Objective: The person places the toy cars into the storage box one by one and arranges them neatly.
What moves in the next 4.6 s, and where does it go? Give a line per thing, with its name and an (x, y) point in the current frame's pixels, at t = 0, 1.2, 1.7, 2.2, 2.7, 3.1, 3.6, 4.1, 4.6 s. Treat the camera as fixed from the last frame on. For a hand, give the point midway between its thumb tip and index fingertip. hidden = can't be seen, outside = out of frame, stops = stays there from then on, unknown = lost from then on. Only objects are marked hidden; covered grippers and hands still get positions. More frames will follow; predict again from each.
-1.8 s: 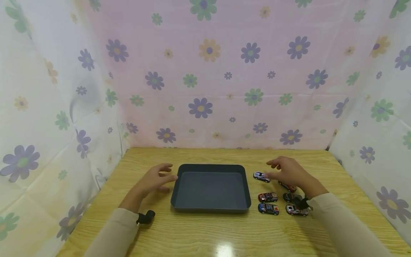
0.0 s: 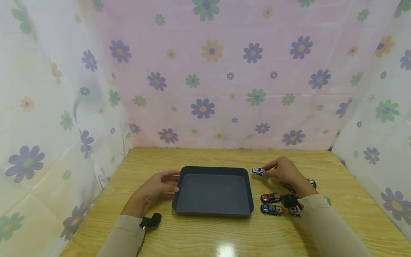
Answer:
white and blue toy car: (260, 172) (235, 166) (221, 173) (212, 178) (204, 179) (198, 179) stops
right hand: (257, 172) (233, 166) (218, 172) (210, 178) (201, 178) (195, 179) (193, 179) (193, 178) (195, 172)

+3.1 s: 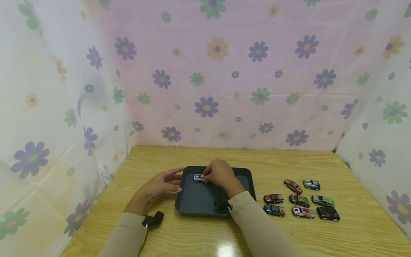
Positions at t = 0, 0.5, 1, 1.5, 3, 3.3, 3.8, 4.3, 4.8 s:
right hand: (198, 178) (196, 178) (196, 177) (198, 171) (241, 175) (257, 180) (270, 192) (269, 198) (269, 198)

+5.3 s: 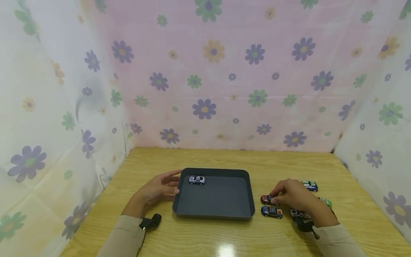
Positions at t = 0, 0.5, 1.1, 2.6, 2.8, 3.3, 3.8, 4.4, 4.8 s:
red and black toy car: (270, 200) (269, 198) (268, 193) (243, 175) (240, 175) (229, 175) (218, 177) (207, 182) (203, 185)
right hand: (266, 199) (265, 198) (264, 191) (240, 176) (235, 175) (225, 174) (214, 177) (203, 182) (198, 184)

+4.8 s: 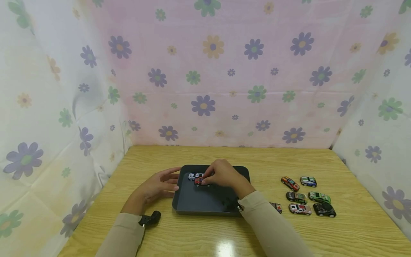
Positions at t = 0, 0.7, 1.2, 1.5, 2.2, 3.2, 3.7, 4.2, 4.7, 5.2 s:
red and black toy car: (203, 182) (197, 186) stops
right hand: (197, 181) (192, 185) (190, 187) (189, 187) (190, 185) (212, 178) (236, 179) (250, 183) (262, 193) (267, 207)

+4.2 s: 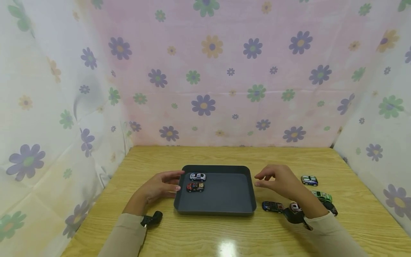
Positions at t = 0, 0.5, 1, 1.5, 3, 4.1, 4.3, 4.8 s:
blue and black toy car: (272, 206) (272, 206) (271, 207) (273, 207) (267, 197) (246, 187) (241, 186) (230, 185)
right hand: (251, 182) (263, 192) (268, 206) (270, 207) (264, 198) (243, 188) (239, 187) (227, 187)

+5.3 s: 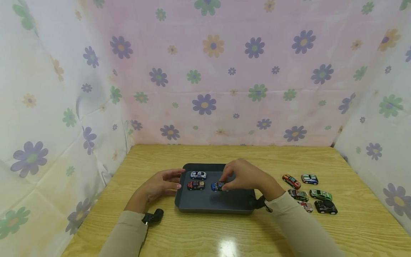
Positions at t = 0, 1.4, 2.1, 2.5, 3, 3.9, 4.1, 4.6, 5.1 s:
blue and black toy car: (220, 186) (200, 193) (198, 195) stops
right hand: (217, 187) (196, 192) (194, 194) (193, 195) (193, 196) (205, 175) (212, 173) (235, 169) (256, 167)

